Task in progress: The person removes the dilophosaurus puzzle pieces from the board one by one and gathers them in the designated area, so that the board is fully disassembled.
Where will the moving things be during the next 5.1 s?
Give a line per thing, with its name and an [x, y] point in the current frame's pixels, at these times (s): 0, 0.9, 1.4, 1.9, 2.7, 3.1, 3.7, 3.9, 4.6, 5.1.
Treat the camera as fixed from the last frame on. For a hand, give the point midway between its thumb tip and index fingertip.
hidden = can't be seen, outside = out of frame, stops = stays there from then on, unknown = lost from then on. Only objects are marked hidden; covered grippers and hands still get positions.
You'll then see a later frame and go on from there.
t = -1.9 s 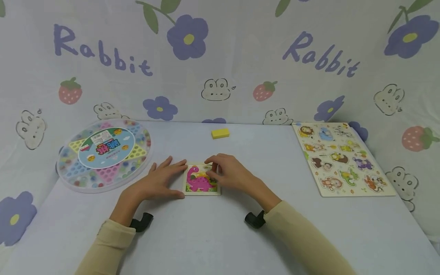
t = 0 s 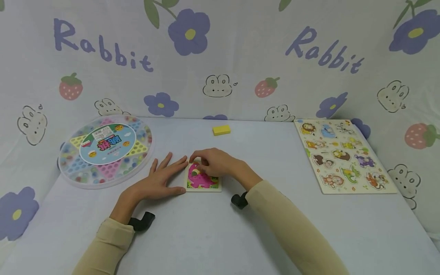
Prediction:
jigsaw piece with pink dinosaur head: [195, 167] [195, 167] [195, 167] [195, 165] [194, 165] [194, 165] [194, 165] [195, 165] [198, 163] [215, 163]
right hand: [200, 163] [202, 162] [202, 162] [202, 161] [200, 162] [200, 161] [201, 160] [201, 159] [206, 157] [221, 158]

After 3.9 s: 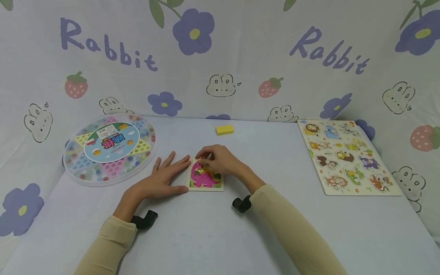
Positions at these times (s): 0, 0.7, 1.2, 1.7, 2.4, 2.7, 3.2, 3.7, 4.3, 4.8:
jigsaw piece with pink dinosaur head: [197, 164] [200, 162] [217, 163] [233, 165] [235, 165] [234, 165] [234, 165] [235, 166] hidden hidden
right hand: [204, 159] [209, 156] [223, 157] [237, 159] [239, 159] [239, 159] [239, 159] [237, 158] [215, 161] [208, 165]

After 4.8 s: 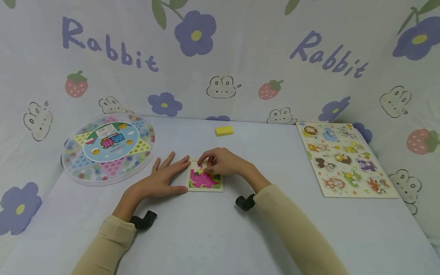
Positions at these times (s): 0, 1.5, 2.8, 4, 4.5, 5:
cream jigsaw piece with pink spot: [203, 165] [205, 165] [204, 166] [223, 162] [245, 164] [247, 166]
right hand: [207, 166] [207, 165] [210, 162] [229, 157] [247, 159] [251, 162]

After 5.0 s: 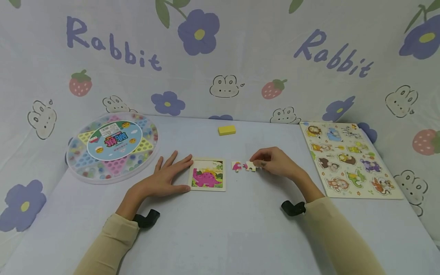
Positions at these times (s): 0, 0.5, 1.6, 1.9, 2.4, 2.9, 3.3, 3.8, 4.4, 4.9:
right hand: [253, 161] [254, 160] [254, 160] [254, 161] [254, 159] [242, 158] [229, 161] [222, 163] [220, 167] [220, 167]

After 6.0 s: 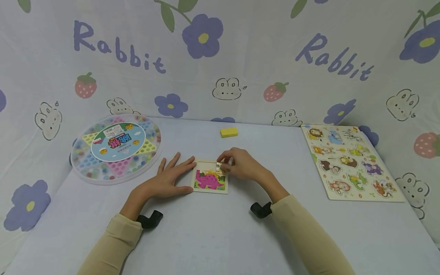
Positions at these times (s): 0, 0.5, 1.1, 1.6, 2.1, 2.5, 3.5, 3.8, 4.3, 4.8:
jigsaw piece with green leaves: [220, 167] [221, 165] [227, 165] [247, 164] [261, 167] [265, 170] stops
right hand: [224, 162] [226, 160] [232, 159] [250, 158] [264, 161] [267, 164] [266, 164] [266, 164] [264, 161] [242, 161]

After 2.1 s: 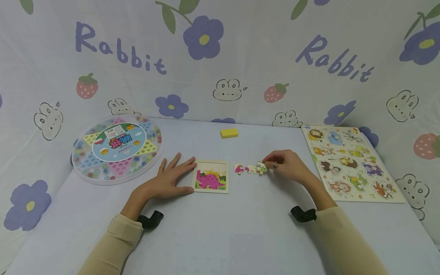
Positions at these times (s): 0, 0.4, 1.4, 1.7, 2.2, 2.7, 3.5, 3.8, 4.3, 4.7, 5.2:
right hand: [264, 162] [268, 165] [267, 164] [266, 164] [264, 161] [242, 161] [212, 167] stops

